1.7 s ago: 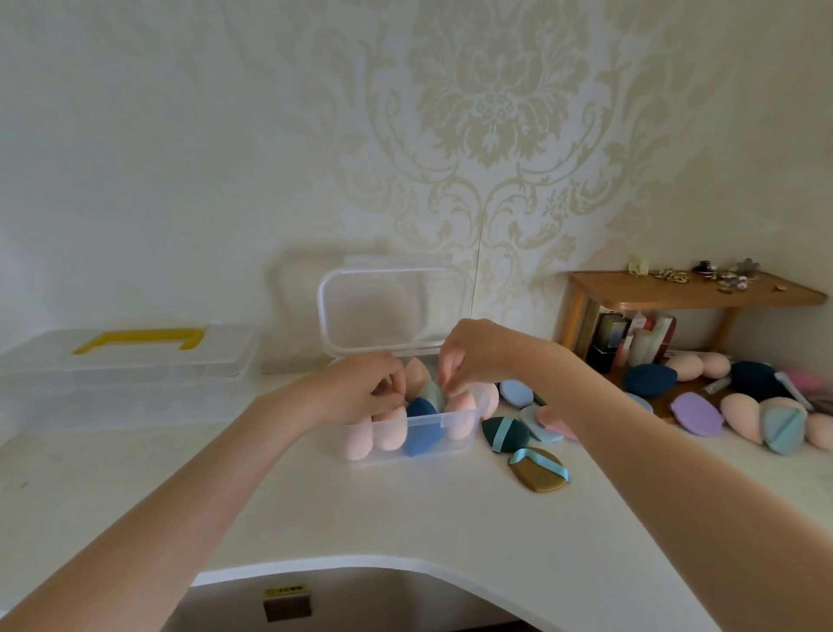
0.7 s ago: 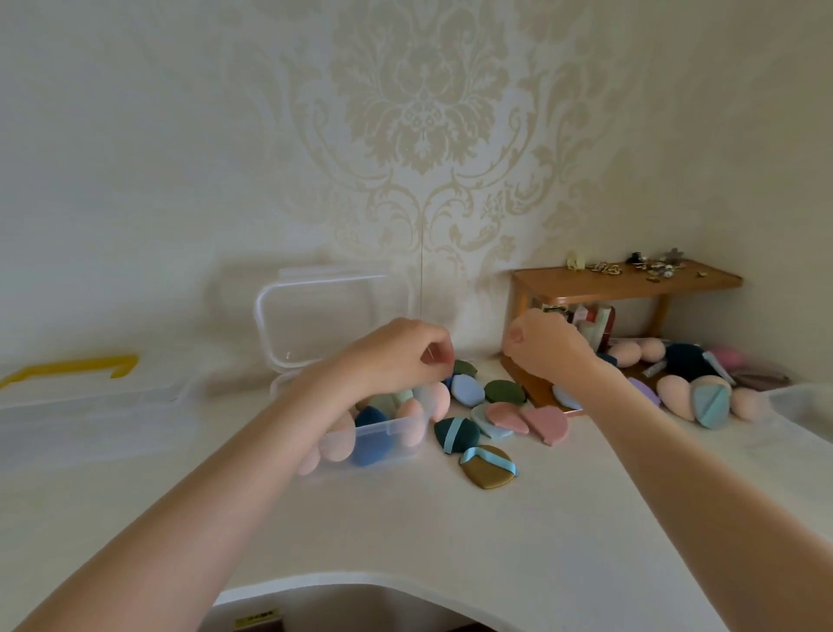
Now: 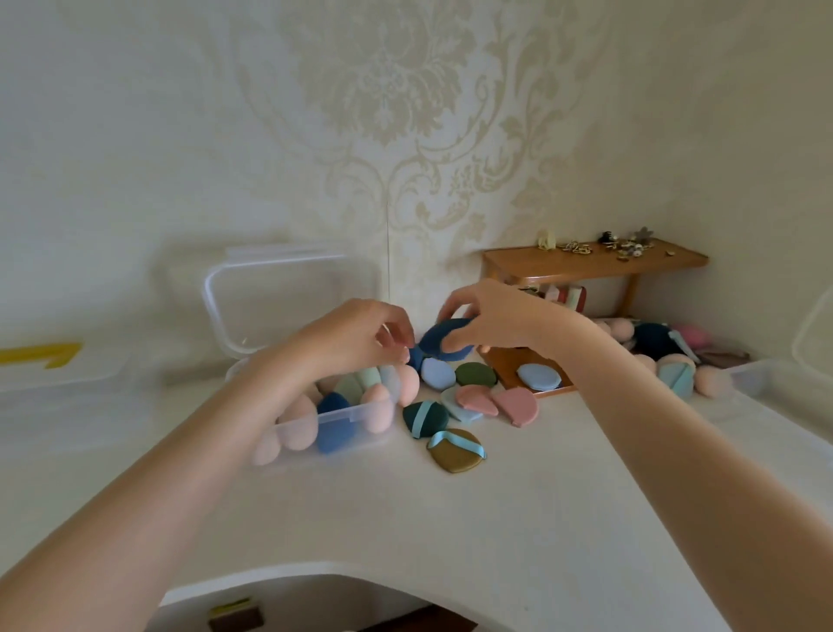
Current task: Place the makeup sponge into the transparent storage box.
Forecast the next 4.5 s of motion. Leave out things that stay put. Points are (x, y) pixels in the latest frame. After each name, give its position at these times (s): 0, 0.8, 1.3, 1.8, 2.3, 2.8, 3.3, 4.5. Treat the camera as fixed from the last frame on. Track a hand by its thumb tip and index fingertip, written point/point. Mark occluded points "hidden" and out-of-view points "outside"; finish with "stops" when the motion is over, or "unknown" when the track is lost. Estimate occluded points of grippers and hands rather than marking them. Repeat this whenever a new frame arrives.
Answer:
clear hinged-lid storage box: (316, 407) (316, 407) (316, 407) (316, 407) (316, 407) (316, 407) (316, 407) (270, 343)
dark blue makeup sponge: (446, 339) (360, 409) (350, 418) (341, 421) stops
left hand: (409, 353)/(414, 350) (321, 407)/(331, 399) (320, 406)/(324, 403) (278, 360)/(293, 361) (292, 424)/(296, 425) (244, 282)/(269, 285) (235, 287)/(229, 231) (246, 377)/(222, 352)
right hand: (441, 343)/(435, 326) (363, 417)/(343, 413) (352, 418)/(349, 410) (331, 348)/(328, 344) (315, 426)/(317, 413) (314, 259)/(300, 260) (337, 260)/(323, 187) (305, 336)/(281, 313)

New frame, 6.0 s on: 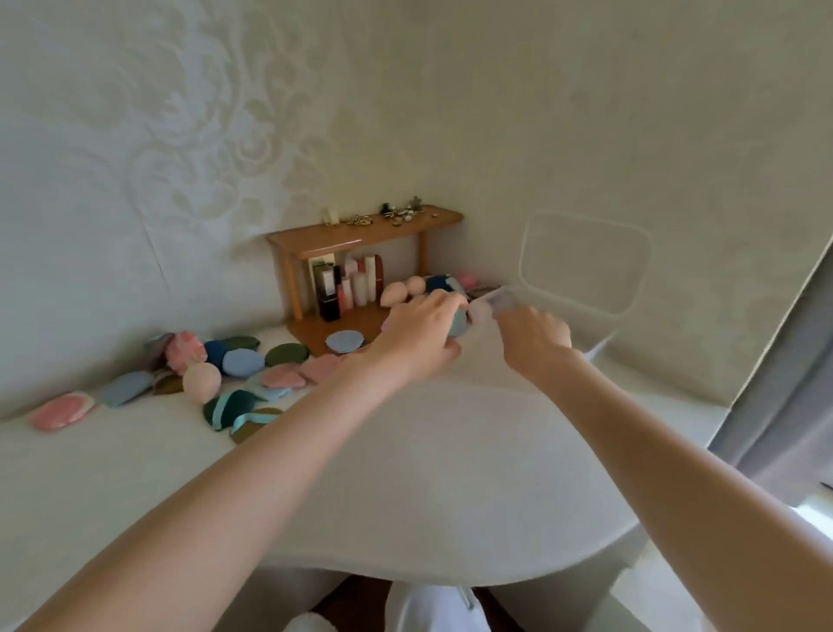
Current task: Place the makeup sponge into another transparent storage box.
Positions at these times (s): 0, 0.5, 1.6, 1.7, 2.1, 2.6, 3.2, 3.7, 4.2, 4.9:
clear hinged-lid storage box: (536, 341) (320, 295) (65, 450) (79, 445) (142, 427) (142, 427) (142, 427) (163, 429) (183, 429) (182, 423)
peach makeup sponge: (202, 382) (202, 382) hidden hidden (87, 411) (40, 439) (56, 437) (80, 437) (102, 440) (90, 445)
dark blue makeup sponge: (215, 353) (215, 353) (215, 353) (215, 353) (215, 353) (215, 353) (215, 353) (206, 280) (141, 418) (122, 417)
left hand: (451, 331)/(462, 299) (255, 256)/(284, 262) outside (14, 407)/(13, 377) (55, 408)/(69, 371) (55, 428)/(31, 395) (48, 427)/(62, 401) (68, 426)/(78, 400) (100, 422)/(114, 396) (111, 409)/(86, 373)
right hand: (518, 344)/(505, 314) (312, 305)/(284, 289) (212, 365)/(207, 348) (214, 330)/(210, 327) (92, 402)/(82, 372) (48, 413)/(45, 402) (220, 342)/(207, 348) (176, 276)/(201, 262) (142, 427)/(128, 401) (227, 290)/(218, 297)

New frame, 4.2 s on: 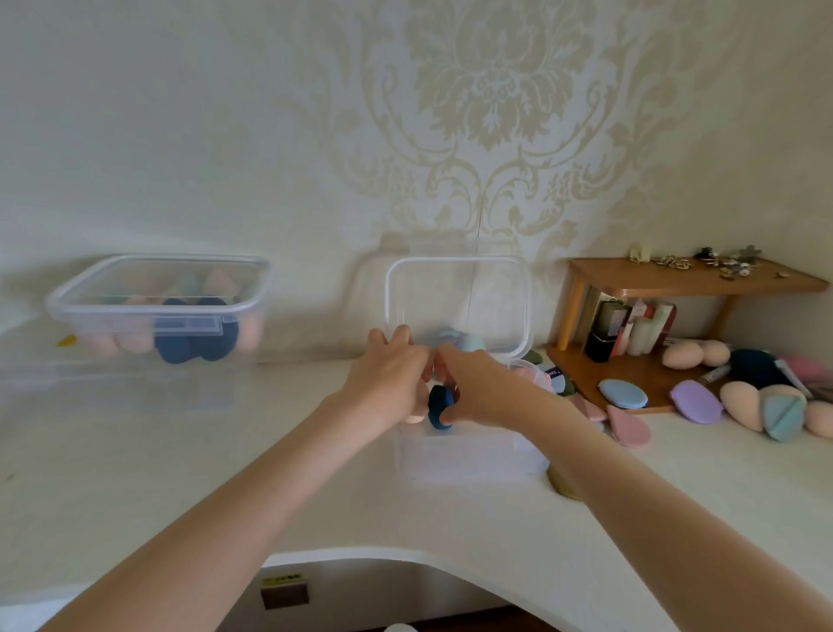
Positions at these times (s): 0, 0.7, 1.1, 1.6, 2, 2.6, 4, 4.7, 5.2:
clear hinged-lid storage box: (471, 430) (462, 418) (458, 418) (475, 420) (537, 430) stops
peach makeup sponge: (415, 413) (404, 413) (400, 415) (413, 412) (457, 418) hidden hidden hidden hidden
dark blue makeup sponge: (441, 405) (424, 396) (421, 395) (435, 394) (483, 401) (509, 401) (507, 418) hidden hidden
mint green makeup sponge: hidden hidden hidden (564, 292) (512, 402) (529, 408) stops
peach makeup sponge: (742, 403) (742, 403) (742, 403) (742, 403) (742, 403) (742, 403) (617, 330) (560, 403) (560, 378)
left hand: (415, 397)/(424, 376) (419, 387)/(410, 349) (416, 389)/(408, 353) (431, 387)/(421, 354) (480, 393)/(467, 355) (527, 410)/(497, 361) (538, 404)/(502, 351) stops
right hand: (442, 414)/(435, 385) (532, 308)/(518, 313) (486, 358)/(474, 359) (548, 293)/(570, 269) (517, 410)/(498, 384) (532, 389)/(512, 388) (620, 323)/(600, 298) (565, 394)/(549, 367) (570, 381)/(577, 368)

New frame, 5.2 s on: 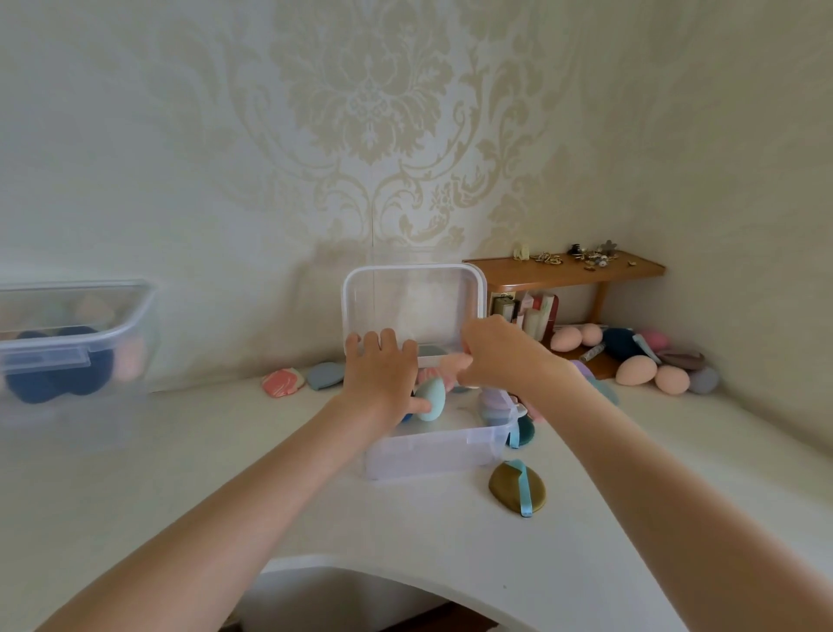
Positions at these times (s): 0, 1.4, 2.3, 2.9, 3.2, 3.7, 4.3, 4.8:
mint green makeup sponge: (431, 399) hidden hidden (438, 405) (450, 395) (443, 393) (434, 390) (434, 390)
peach makeup sponge: (449, 370) (466, 395) hidden hidden hidden (472, 382) (467, 384) hidden
peach makeup sponge: (635, 371) (640, 378) (463, 394) (475, 405) (477, 406) (478, 404) (473, 404) (476, 417)
peach makeup sponge: (565, 339) (565, 339) (565, 339) (565, 339) (565, 339) (567, 335) (540, 328) (447, 392)
left hand: (430, 396)/(401, 349) (457, 396)/(457, 349) (458, 387)/(448, 350) (454, 399)/(446, 361) (480, 411)/(457, 371) (479, 412)/(468, 369) (475, 410)/(463, 367) (468, 416)/(459, 357)
right hand: (458, 373)/(463, 360) (614, 381)/(617, 367) (456, 373)/(453, 376) (471, 400)/(465, 380) (476, 407)/(458, 390) (565, 347)/(569, 327) (538, 328)/(544, 311) (454, 393)/(430, 376)

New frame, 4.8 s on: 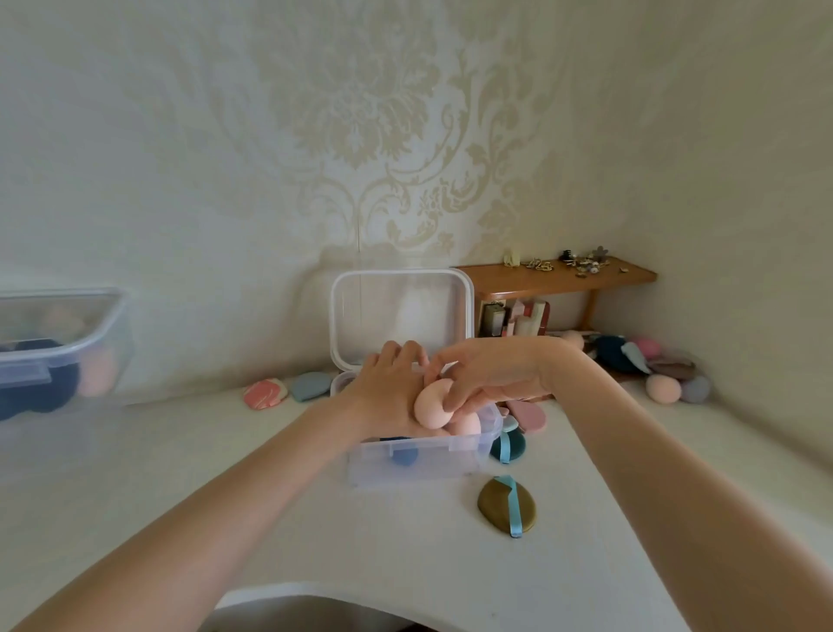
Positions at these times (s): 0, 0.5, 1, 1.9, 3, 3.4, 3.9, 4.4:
dark blue makeup sponge: (402, 450) (401, 424) (400, 422) (390, 401) (394, 405) (400, 400) (408, 399) hidden
mint green makeup sponge: (419, 407) (419, 407) (419, 407) (419, 407) hidden hidden hidden (431, 391)
peach makeup sponge: (435, 404) (434, 430) (434, 430) (434, 429) (432, 425) stops
left hand: (457, 429)/(448, 367) (420, 427)/(429, 381) (418, 420)/(410, 406) (393, 388)/(394, 377) (381, 404)/(406, 391) (397, 397)/(392, 380) (442, 419)/(416, 403) (428, 418)/(417, 399)
right hand: (441, 406)/(417, 389) (425, 427)/(422, 417) (415, 428)/(403, 393) (419, 430)/(387, 396) (414, 424)/(409, 406) (413, 422)/(403, 395) (415, 418)/(414, 397) (564, 367)/(570, 339)

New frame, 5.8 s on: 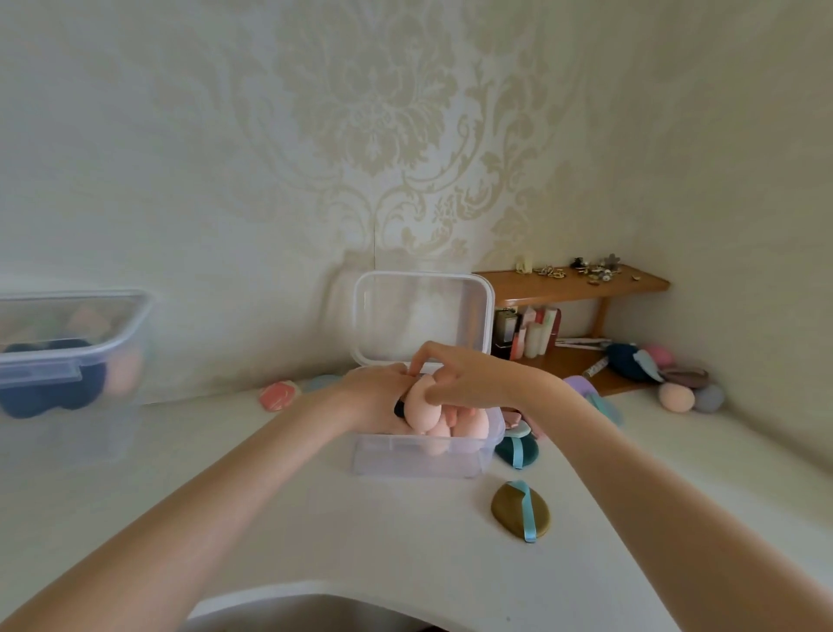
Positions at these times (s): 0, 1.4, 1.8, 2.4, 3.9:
peach makeup sponge: (422, 405) (409, 428) stops
peach makeup sponge: (675, 396) (675, 396) (685, 403) (635, 410) (398, 396)
left hand: (435, 424)/(431, 409) (431, 426)/(441, 401) (432, 405)/(423, 395) (429, 409)/(431, 405) (376, 418)/(392, 409)
right hand: (420, 394)/(403, 374) (602, 347)/(596, 347) (640, 406)/(656, 386) (622, 387)/(636, 352) (403, 398)/(389, 387)

